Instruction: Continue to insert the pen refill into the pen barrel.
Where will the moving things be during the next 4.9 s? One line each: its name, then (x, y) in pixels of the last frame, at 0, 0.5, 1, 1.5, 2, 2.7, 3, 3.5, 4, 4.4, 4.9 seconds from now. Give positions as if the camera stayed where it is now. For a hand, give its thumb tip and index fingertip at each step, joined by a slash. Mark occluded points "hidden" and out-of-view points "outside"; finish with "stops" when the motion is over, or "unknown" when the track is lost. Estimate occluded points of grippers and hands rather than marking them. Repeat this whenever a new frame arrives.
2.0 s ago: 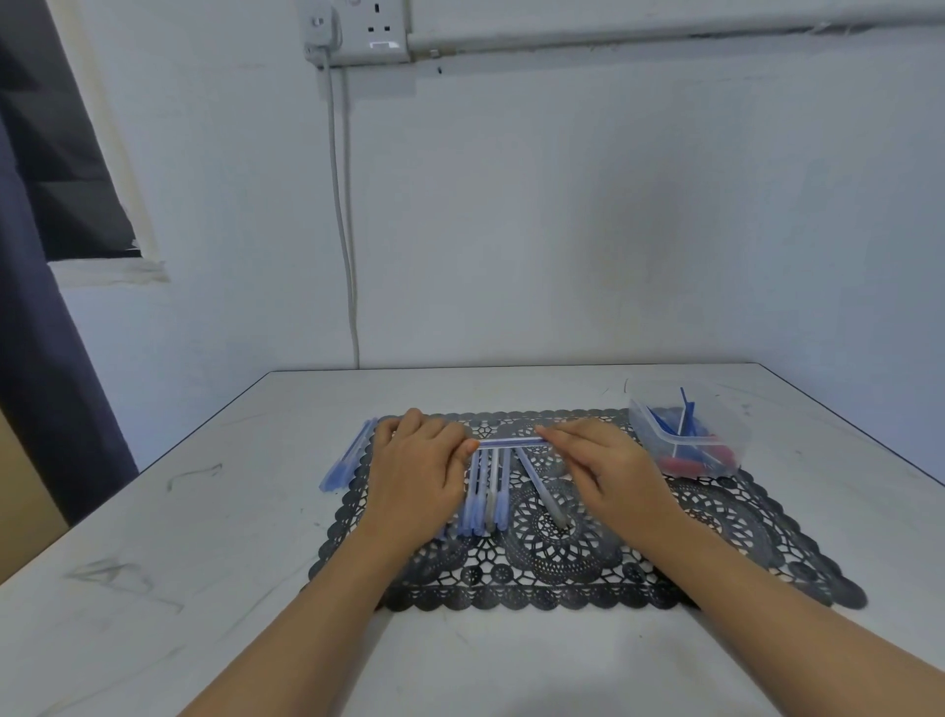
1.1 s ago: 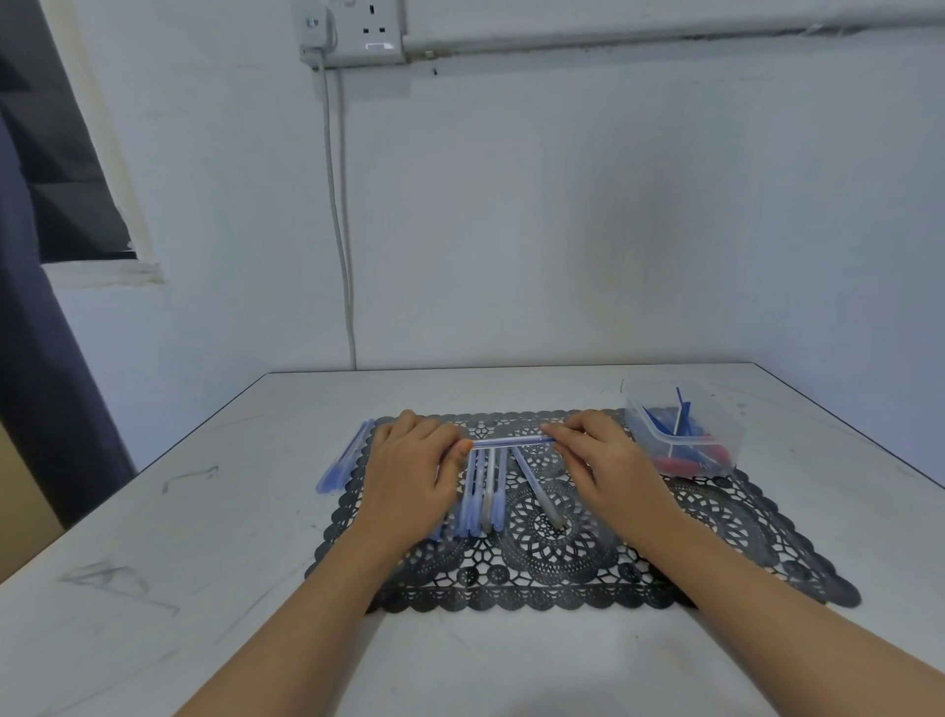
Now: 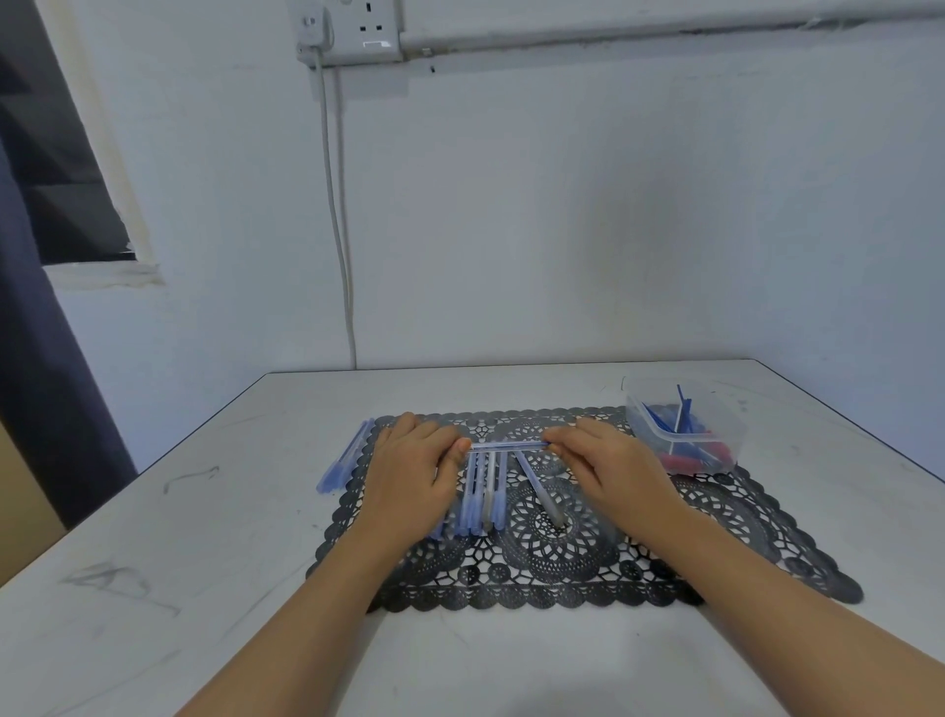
thin blue ink refill: hidden (543, 428) (540, 426) (540, 424) (539, 423) (544, 428) (541, 441) (539, 438) (545, 431) (625, 462) (627, 490)
right hand: (554, 443)/(540, 434) (598, 429)/(570, 398) (589, 453)/(551, 429) (562, 457)/(547, 455) (555, 479)/(553, 477) (599, 438)/(567, 414) (574, 451)/(537, 419) (557, 443)/(546, 426) (609, 444)/(579, 423) (625, 448)/(613, 452) (618, 460)/(601, 468)

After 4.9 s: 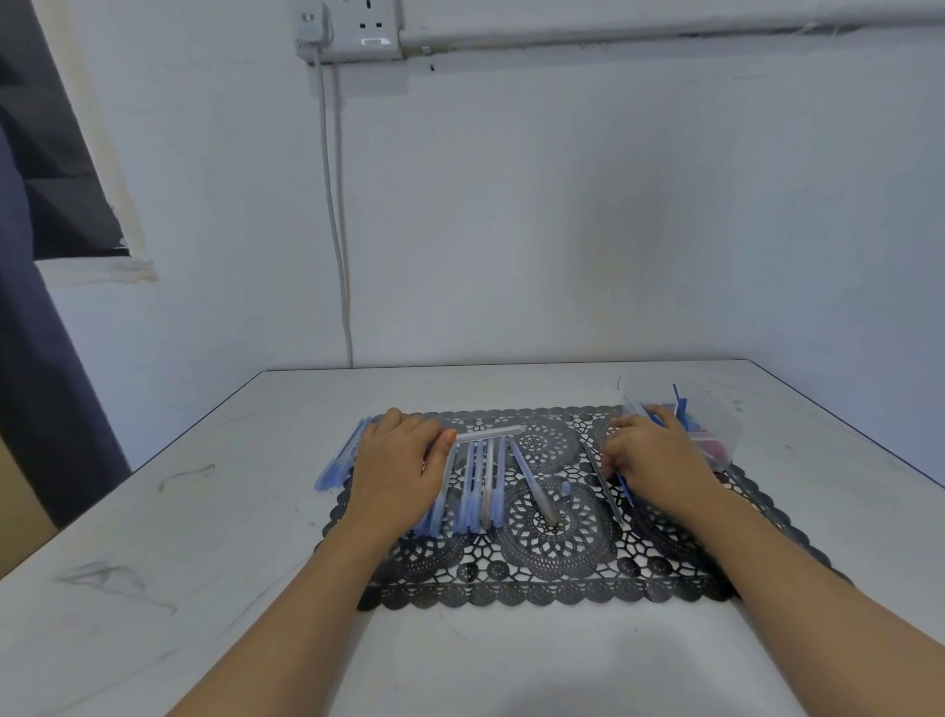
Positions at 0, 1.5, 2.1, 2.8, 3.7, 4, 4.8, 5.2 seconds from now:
thin blue ink refill: hidden (650, 404) (618, 347) hidden hidden hidden (553, 424) (537, 431)
right hand: (615, 459)/(598, 467) (643, 413)/(672, 456) (650, 398)/(624, 373) (604, 431)/(553, 395) (596, 469)/(540, 421) (596, 463)/(541, 418) (570, 421)/(576, 417) (569, 425)/(567, 420)

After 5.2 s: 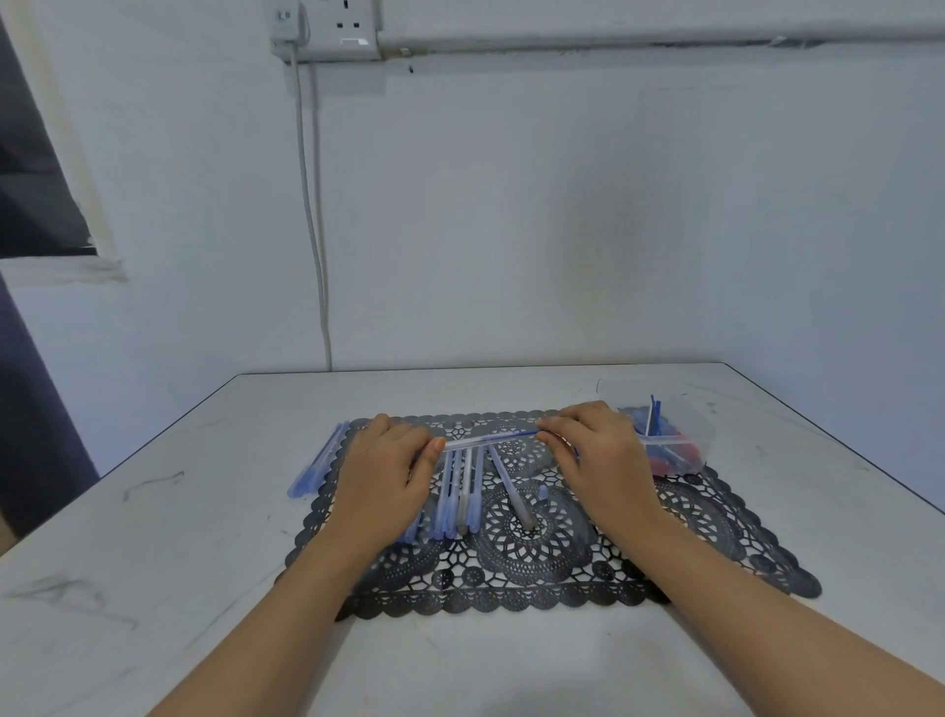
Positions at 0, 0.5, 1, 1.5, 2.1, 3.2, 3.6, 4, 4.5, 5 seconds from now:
small blue pen end plug: (543, 492) (543, 492) (543, 492) (543, 492) (543, 492) (528, 438) (526, 439) (528, 440) hidden hidden
left hand: (438, 436)/(423, 465) (445, 439)/(436, 463) (447, 439)/(439, 462) (448, 437)/(438, 462) (439, 435)/(435, 459) (441, 438)/(434, 462) (442, 437)/(437, 461) (445, 441)/(439, 462) (453, 443)/(442, 469) (453, 443)/(441, 472)
right hand: (545, 429)/(543, 423) (546, 445)/(527, 420) (537, 439)/(519, 403) (540, 444)/(527, 399) (544, 463)/(522, 458) (529, 442)/(525, 425) (527, 445)/(519, 425) (528, 445)/(521, 425) (534, 427)/(533, 467) (527, 440)/(526, 462)

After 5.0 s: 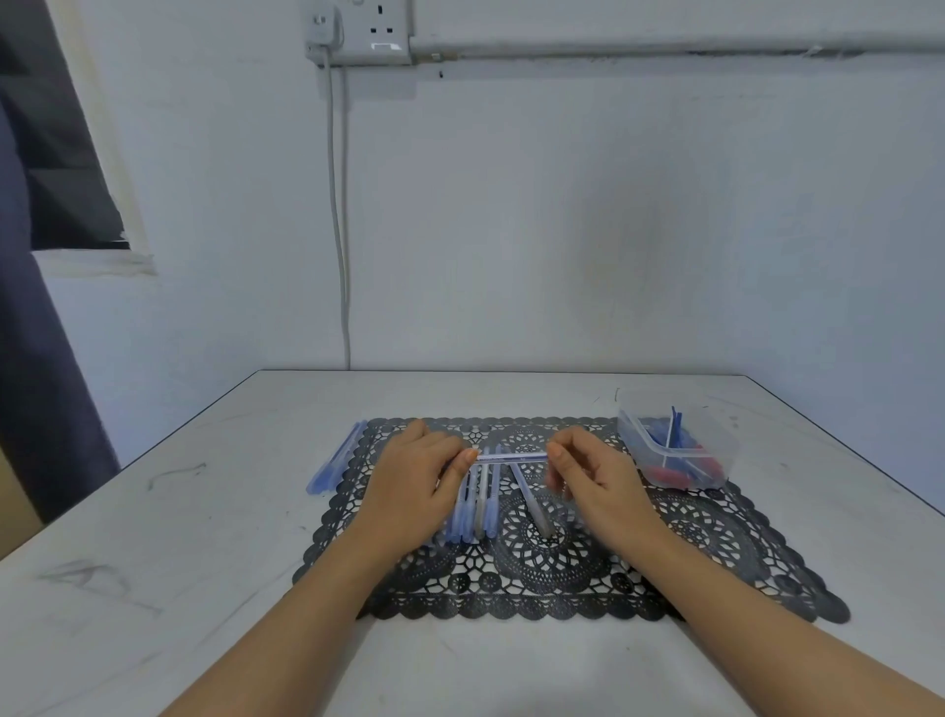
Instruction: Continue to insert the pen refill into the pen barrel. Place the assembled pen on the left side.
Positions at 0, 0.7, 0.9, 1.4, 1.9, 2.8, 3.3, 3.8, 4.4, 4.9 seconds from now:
translucent pen with blue cap: (487, 458) (491, 456) (489, 454) (487, 453) (492, 455) (309, 425) (294, 459) (307, 461) stops
translucent pen with gray cap: (530, 497) (530, 497) (530, 497) (530, 497) (530, 497) (530, 497) (537, 485) (545, 468) (551, 454) (506, 458)
left hand: (474, 446)/(461, 476) (474, 445)/(461, 474) (472, 444)/(463, 472) (474, 439)/(461, 466) (474, 440)/(463, 466) (313, 438)/(318, 430) (292, 475)/(298, 450) (299, 468)/(305, 448) (402, 427)/(407, 415) (495, 469)/(497, 454)
right hand: (548, 446)/(546, 469) (561, 440)/(560, 476) (558, 442)/(552, 468) (549, 442)/(542, 455) (552, 441)/(562, 481) (518, 494)/(509, 480) (537, 498)/(527, 497) (546, 480)/(539, 439) (537, 475)/(586, 370) (551, 442)/(547, 436)

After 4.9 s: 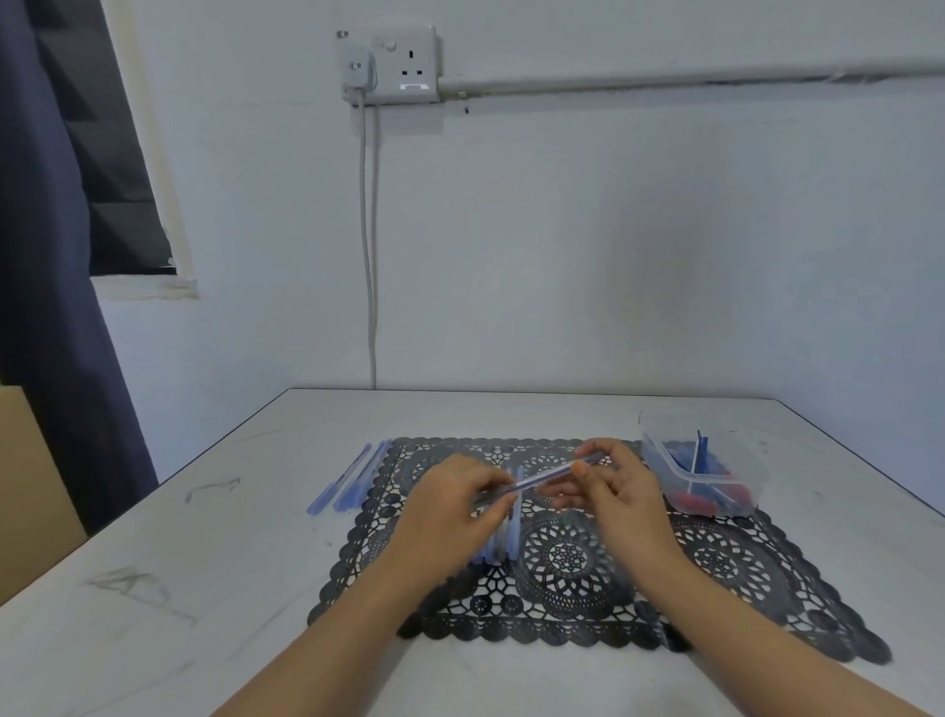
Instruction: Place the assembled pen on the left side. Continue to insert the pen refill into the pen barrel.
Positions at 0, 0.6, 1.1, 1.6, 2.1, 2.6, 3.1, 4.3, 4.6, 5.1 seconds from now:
translucent pen with gray cap: (529, 482) (519, 482) (523, 480) (526, 481) (529, 482) (528, 483) (522, 483) (501, 485) (507, 485) (501, 478)
left hand: (517, 491)/(519, 476) (517, 484)/(481, 505) (512, 478)/(476, 509) (511, 483)/(474, 512) (513, 485)/(477, 510) (511, 485)/(475, 508) (513, 485)/(472, 505) (490, 482)/(450, 506) (495, 481)/(453, 504) (488, 477)/(449, 504)
right hand: (573, 466)/(569, 459) (565, 467)/(566, 503) (569, 469)/(566, 492) (573, 461)/(571, 497) (566, 465)/(559, 481) (565, 466)/(559, 483) (569, 487)/(550, 470) (569, 490)/(541, 471) (572, 484)/(542, 475) (559, 474)/(555, 431)

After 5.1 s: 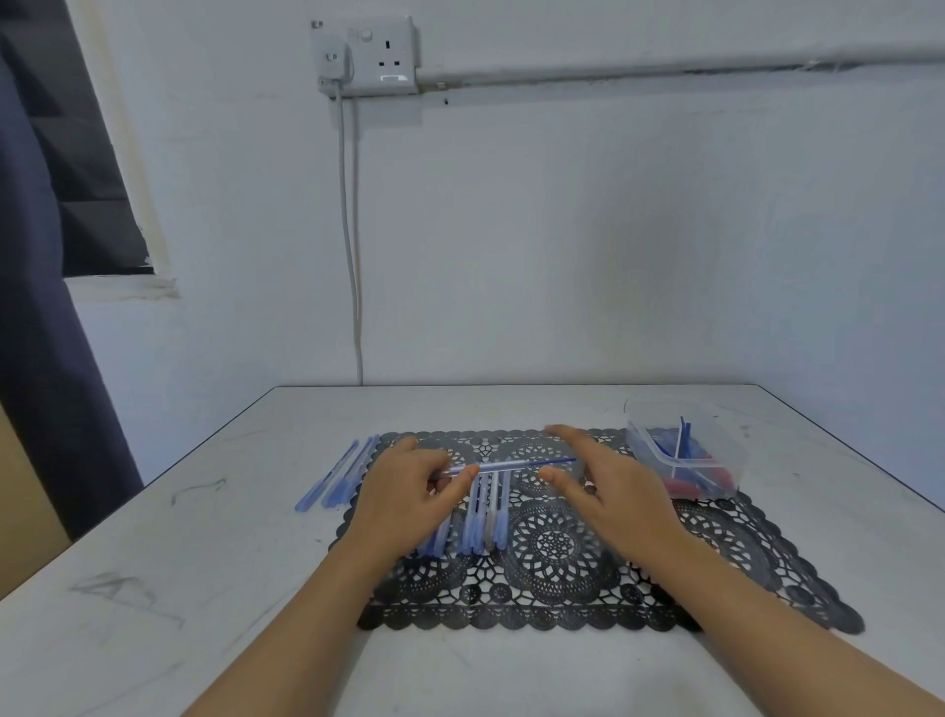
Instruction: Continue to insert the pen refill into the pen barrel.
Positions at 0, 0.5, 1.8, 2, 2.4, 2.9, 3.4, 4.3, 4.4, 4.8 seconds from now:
thin blue ink refill: (546, 461) (534, 447) (541, 456) (541, 464) (528, 466) (542, 468) (614, 499) (633, 513) stops
right hand: (544, 463)/(540, 421) (610, 444)/(587, 407) (593, 470)/(568, 419) (574, 484)/(541, 429) (552, 488)/(522, 438) (574, 482)/(559, 467) (603, 465)/(594, 465) (621, 459)/(601, 465) (640, 440)/(618, 437) (674, 437)/(680, 476)

